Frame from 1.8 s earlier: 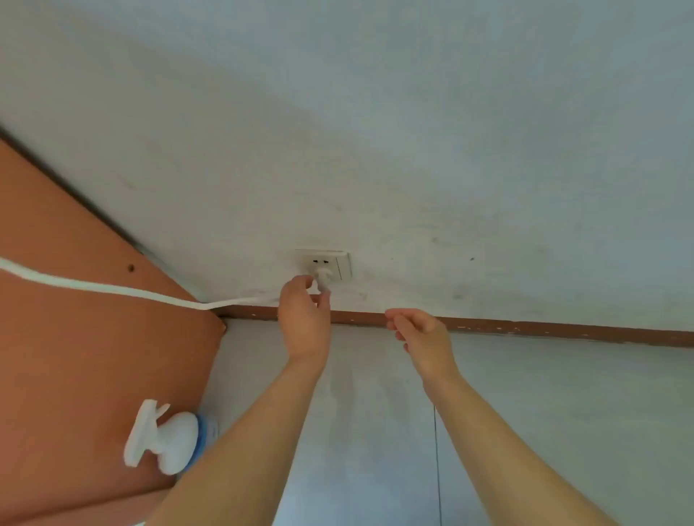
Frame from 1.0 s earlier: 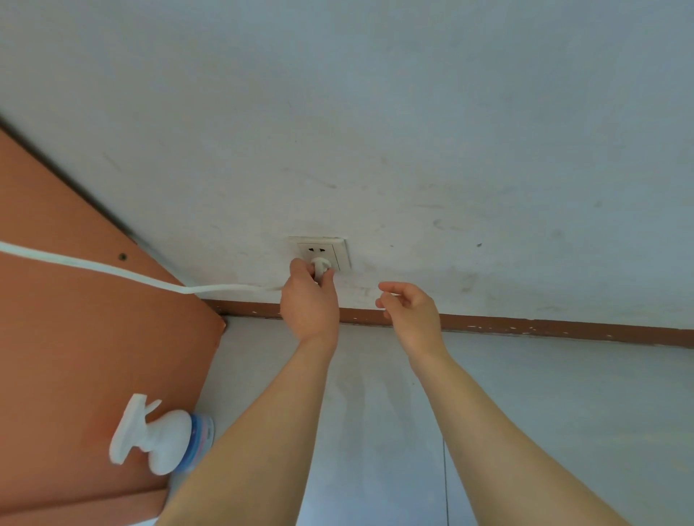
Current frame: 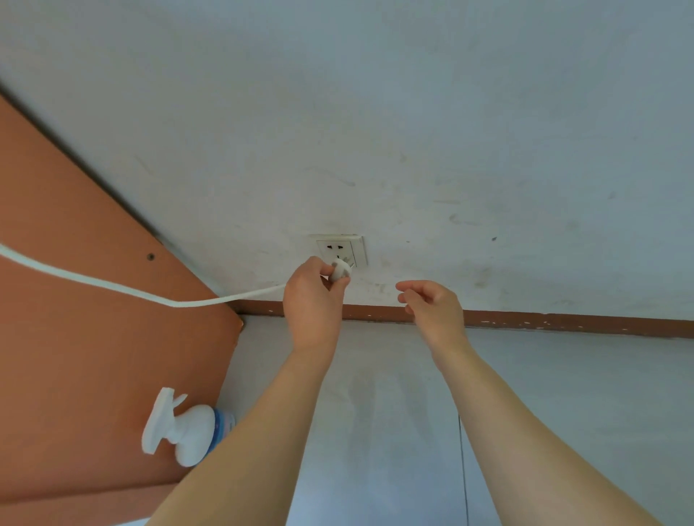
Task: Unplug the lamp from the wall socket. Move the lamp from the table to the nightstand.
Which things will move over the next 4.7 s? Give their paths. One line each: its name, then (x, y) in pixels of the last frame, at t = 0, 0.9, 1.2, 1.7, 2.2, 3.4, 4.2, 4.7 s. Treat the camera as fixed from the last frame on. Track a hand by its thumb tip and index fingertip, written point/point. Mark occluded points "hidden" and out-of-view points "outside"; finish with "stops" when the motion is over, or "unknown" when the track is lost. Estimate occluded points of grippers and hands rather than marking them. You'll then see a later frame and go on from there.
white lamp plug with cord: (340, 269) (230, 78) hidden hidden hidden hidden hidden hidden
left hand: (342, 274)/(334, 278) (246, 107)/(196, 102) unknown
right hand: (409, 292)/(394, 283) (360, 178)/(319, 150) unknown

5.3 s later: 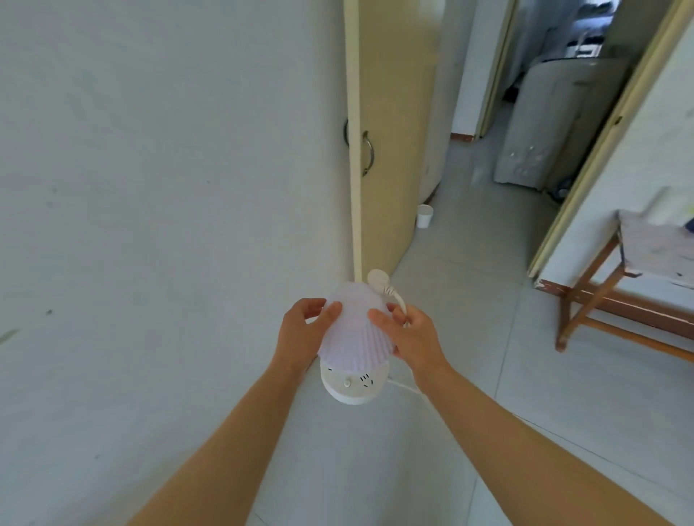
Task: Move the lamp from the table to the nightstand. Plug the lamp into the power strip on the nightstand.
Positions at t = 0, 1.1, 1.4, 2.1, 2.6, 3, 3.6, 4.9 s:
white lamp with pleated shade: (355, 342) (692, 304) outside outside outside outside (675, 204) (674, 206)
white lamp plug with cord: (378, 281) outside outside outside outside outside outside outside
left hand: (337, 302)/(330, 301) outside outside outside outside outside (681, 180)/(672, 180) outside
right hand: (368, 314)/(383, 325) outside outside outside outside outside outside outside

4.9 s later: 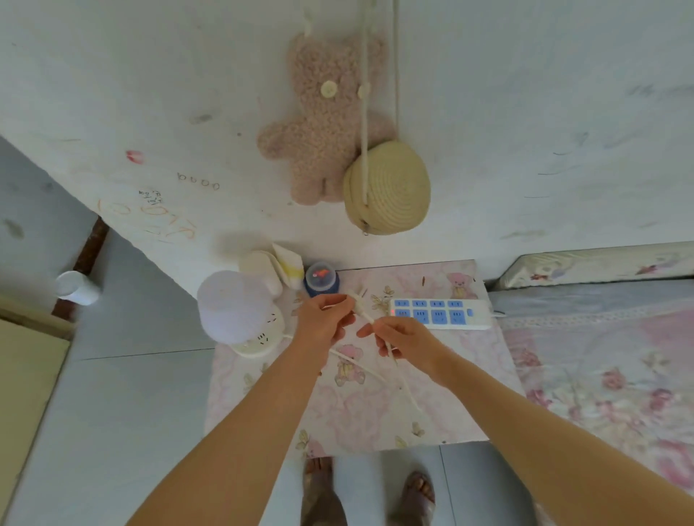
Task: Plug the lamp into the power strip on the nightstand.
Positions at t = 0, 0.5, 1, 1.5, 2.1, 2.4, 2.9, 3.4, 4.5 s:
white lamp plug with cord: (349, 300) (391, 316) (409, 322) (462, 322) (459, 317) (458, 319) (461, 314) (460, 312) (461, 318)
left hand: (351, 302)/(352, 301) (394, 322)/(390, 314) (414, 323)/(406, 317) (466, 315)/(464, 323) (461, 310)/(462, 320) (461, 313)/(456, 317) (460, 312)/(460, 317) (460, 311)/(456, 315) (447, 333)/(446, 329)
right hand: (372, 322)/(358, 336) (450, 345)/(441, 342) (473, 342)/(464, 326) (496, 329)/(486, 303) (488, 327)/(476, 294) (487, 324)/(475, 293) (486, 325)/(473, 295) (486, 324)/(474, 296) (496, 317)/(479, 292)

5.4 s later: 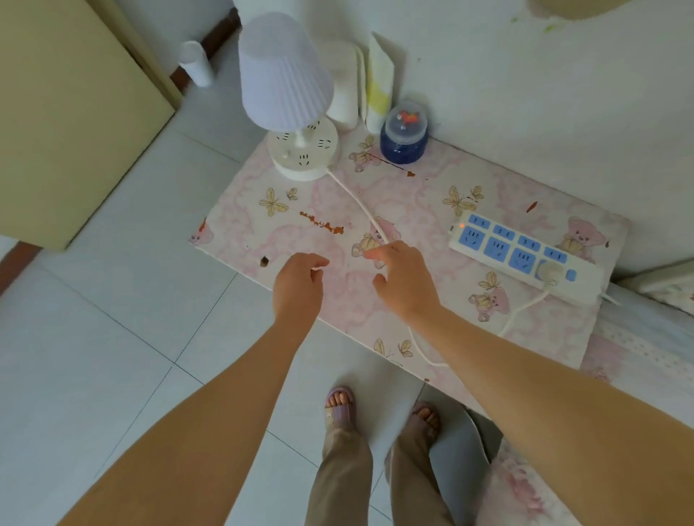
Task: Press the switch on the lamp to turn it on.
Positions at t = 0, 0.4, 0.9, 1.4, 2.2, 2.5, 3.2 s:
left hand: (313, 269)/(326, 261) (284, 236)/(291, 220) (282, 192)/(274, 159) (297, 186)/(283, 158) (298, 183)/(281, 155) (296, 184)/(281, 154) (290, 214)/(289, 174)
right hand: (382, 271)/(366, 250) (330, 239)/(319, 214) (326, 217)/(328, 186) (323, 211)/(326, 184) (325, 211)/(327, 185) (325, 211)/(326, 186) (341, 237)/(339, 204)

